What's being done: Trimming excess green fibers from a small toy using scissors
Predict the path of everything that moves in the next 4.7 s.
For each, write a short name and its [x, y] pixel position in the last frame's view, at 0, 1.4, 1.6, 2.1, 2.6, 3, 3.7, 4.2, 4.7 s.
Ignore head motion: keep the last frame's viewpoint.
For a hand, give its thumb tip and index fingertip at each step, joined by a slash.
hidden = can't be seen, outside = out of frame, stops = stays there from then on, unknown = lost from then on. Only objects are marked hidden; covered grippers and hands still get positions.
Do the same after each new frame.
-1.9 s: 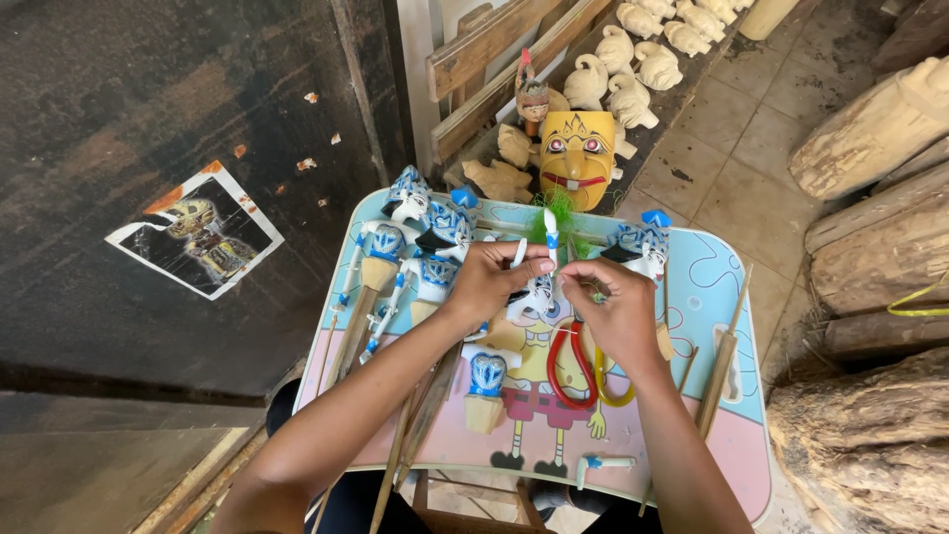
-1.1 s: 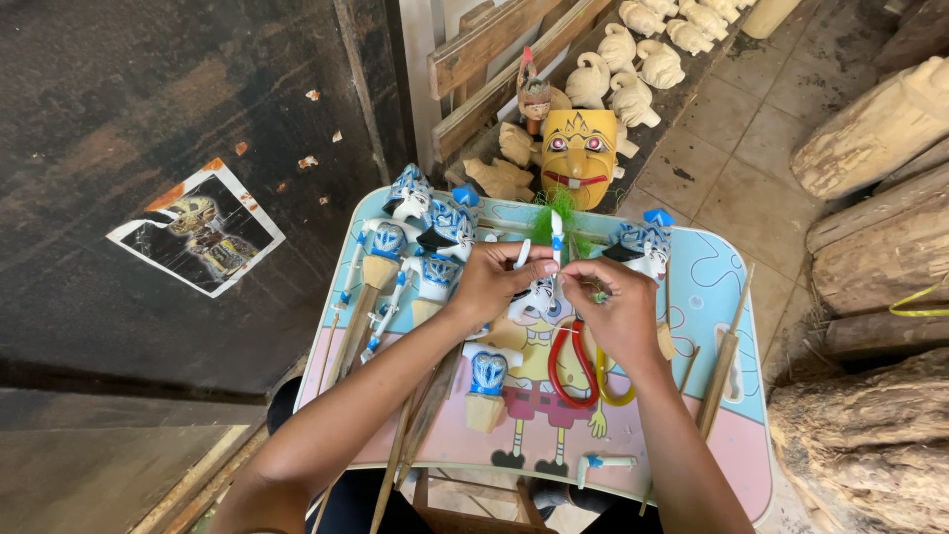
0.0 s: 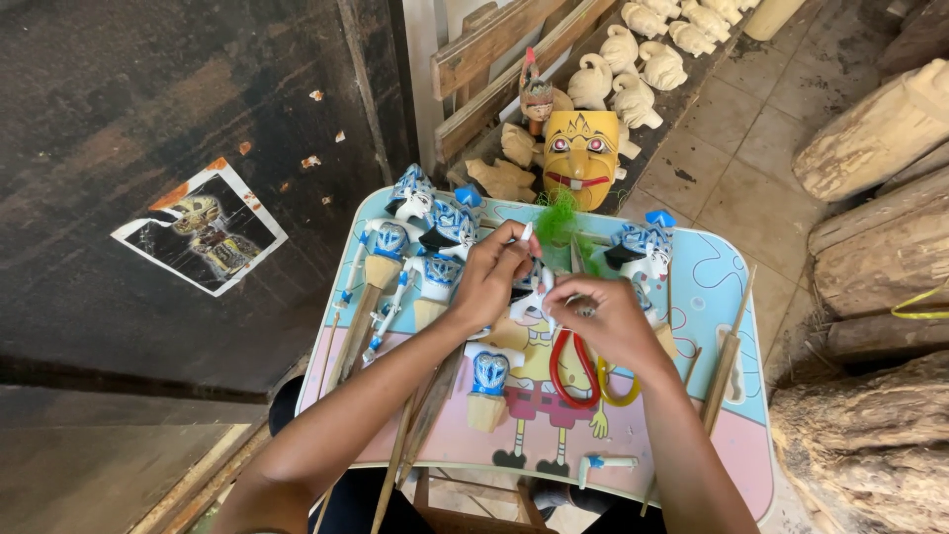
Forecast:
white and blue puppet forearm piece: [549, 297] [530, 332] stops
white and blue puppet upper arm piece: [525, 237] [543, 246] [550, 259] [560, 273] [561, 275] [562, 274] [560, 271] [556, 266] [551, 269]
thin white string: hidden hidden [575, 271] [572, 289] stops
left hand: [522, 243]/[543, 253] [556, 258]/[556, 240] [563, 274]/[558, 251] [573, 292]/[566, 267] [574, 293]/[566, 269] [573, 293]/[566, 268] [575, 292]/[567, 267] [570, 284]/[563, 260] [573, 280]/[573, 271]
right hand: [547, 308]/[541, 303] [567, 292]/[561, 284] [583, 269]/[580, 260] [579, 272]/[574, 270] [579, 272]/[572, 272] [579, 272]/[573, 272] [579, 271]/[573, 267] stops

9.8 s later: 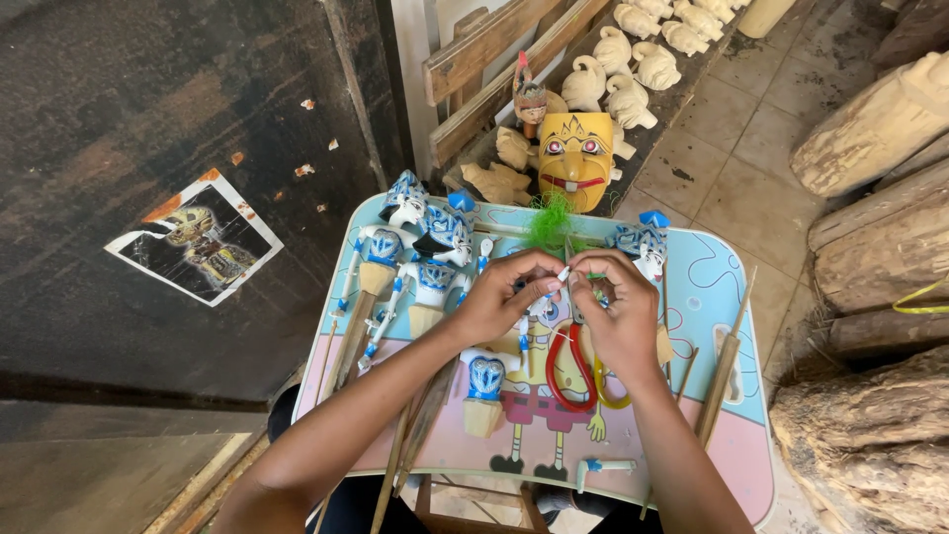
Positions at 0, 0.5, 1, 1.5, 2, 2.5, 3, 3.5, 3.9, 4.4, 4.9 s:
thin white string: [568, 297] [568, 299] [567, 297] [563, 278] [560, 274] [576, 276] [573, 274] [563, 267] stops
left hand: [561, 283]/[572, 276] [560, 281]/[572, 274] [560, 276]/[571, 269] [557, 276]/[566, 252] [545, 268]/[561, 263] [541, 285]/[556, 281] [543, 275]/[546, 271] [556, 260]/[562, 260] [559, 269]/[564, 263] stops
right hand: [578, 277]/[570, 273] [580, 277]/[570, 272] [576, 271]/[572, 268] [566, 277]/[566, 266] [570, 276]/[570, 265] [580, 269]/[584, 258] [580, 269]/[582, 260] [571, 271]/[576, 264] [564, 276]/[567, 265] stops

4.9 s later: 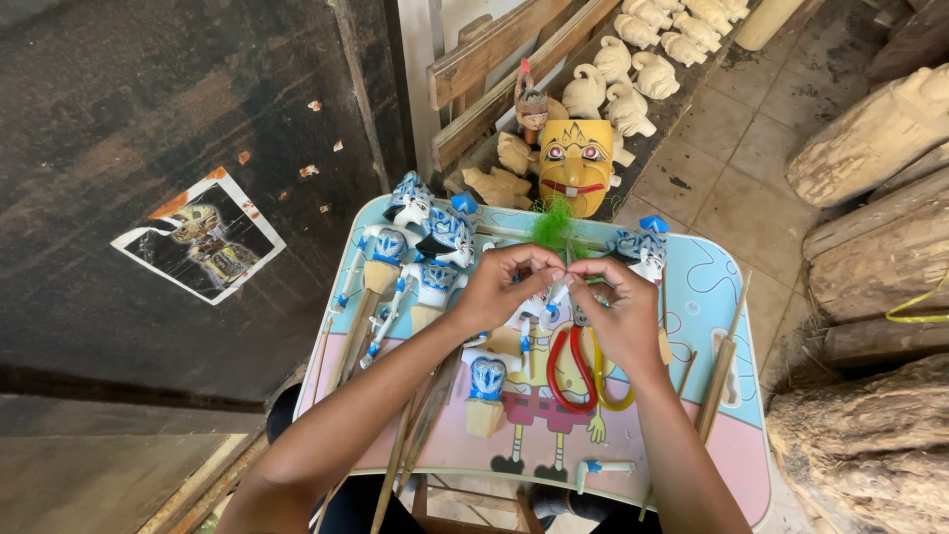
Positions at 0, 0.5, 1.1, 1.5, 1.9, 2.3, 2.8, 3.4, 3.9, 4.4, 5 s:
thin white string: [565, 274] [566, 275] [567, 276] [564, 268] [566, 272] [555, 261] [561, 255] [554, 269] [560, 263] [557, 270] [563, 270]
left hand: [561, 270]/[566, 264] [562, 274]/[566, 269] [557, 278]/[562, 276] [551, 265]/[559, 254] [558, 271]/[565, 251] [546, 259]/[545, 225] [545, 253]/[539, 216] [547, 256]/[535, 224] [549, 258]/[539, 231] [553, 264]/[552, 246] [561, 286]/[561, 246]

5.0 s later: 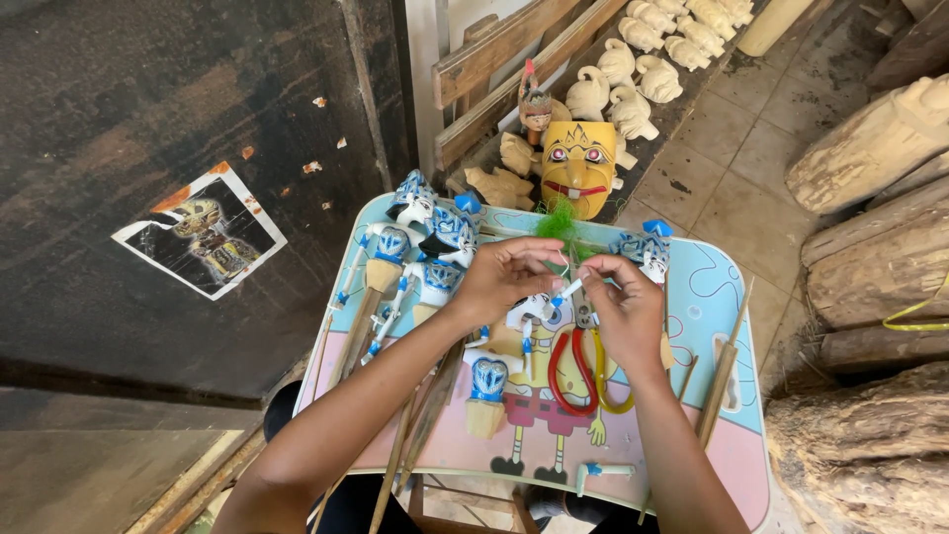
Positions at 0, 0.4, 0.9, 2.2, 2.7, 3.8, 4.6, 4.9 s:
white and blue puppet upper arm piece: [566, 292] [565, 294] [558, 294] [566, 275] [565, 270] [558, 262] stops
left hand: [566, 289]/[566, 248] [554, 290]/[567, 246] [562, 276]/[573, 263] [565, 288]/[564, 267] [565, 282]/[562, 262] [561, 272]/[558, 254] stops
right hand: [587, 273]/[584, 269] [585, 272]/[583, 269] [578, 276]/[576, 271] [594, 274]/[585, 274] [603, 276]/[600, 281] [605, 279]/[612, 284] [614, 275]/[615, 281] [614, 278]/[624, 282]

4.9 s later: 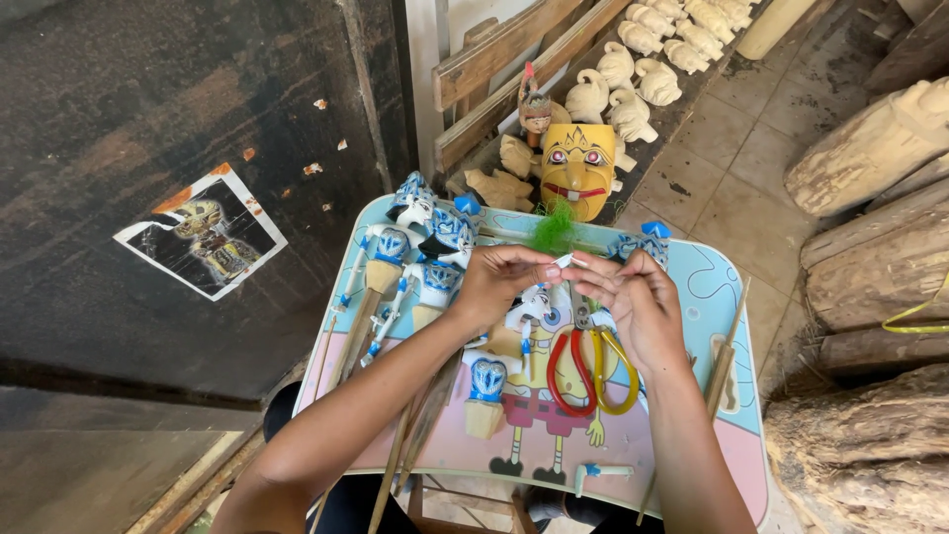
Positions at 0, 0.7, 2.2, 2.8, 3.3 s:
white and blue puppet upper arm piece: [560, 263] [542, 246] [571, 277] [571, 291] [564, 290]
thin white string: [578, 264] [576, 243] [572, 274] stops
left hand: [560, 270]/[557, 256] [545, 252]/[542, 242] [568, 288]/[567, 269] [565, 278]/[573, 269] [559, 269]/[567, 269]
right hand: [612, 278]/[622, 283] [614, 262]/[609, 261] [576, 277]/[578, 264] [578, 282]/[575, 262] [583, 280]/[576, 265]

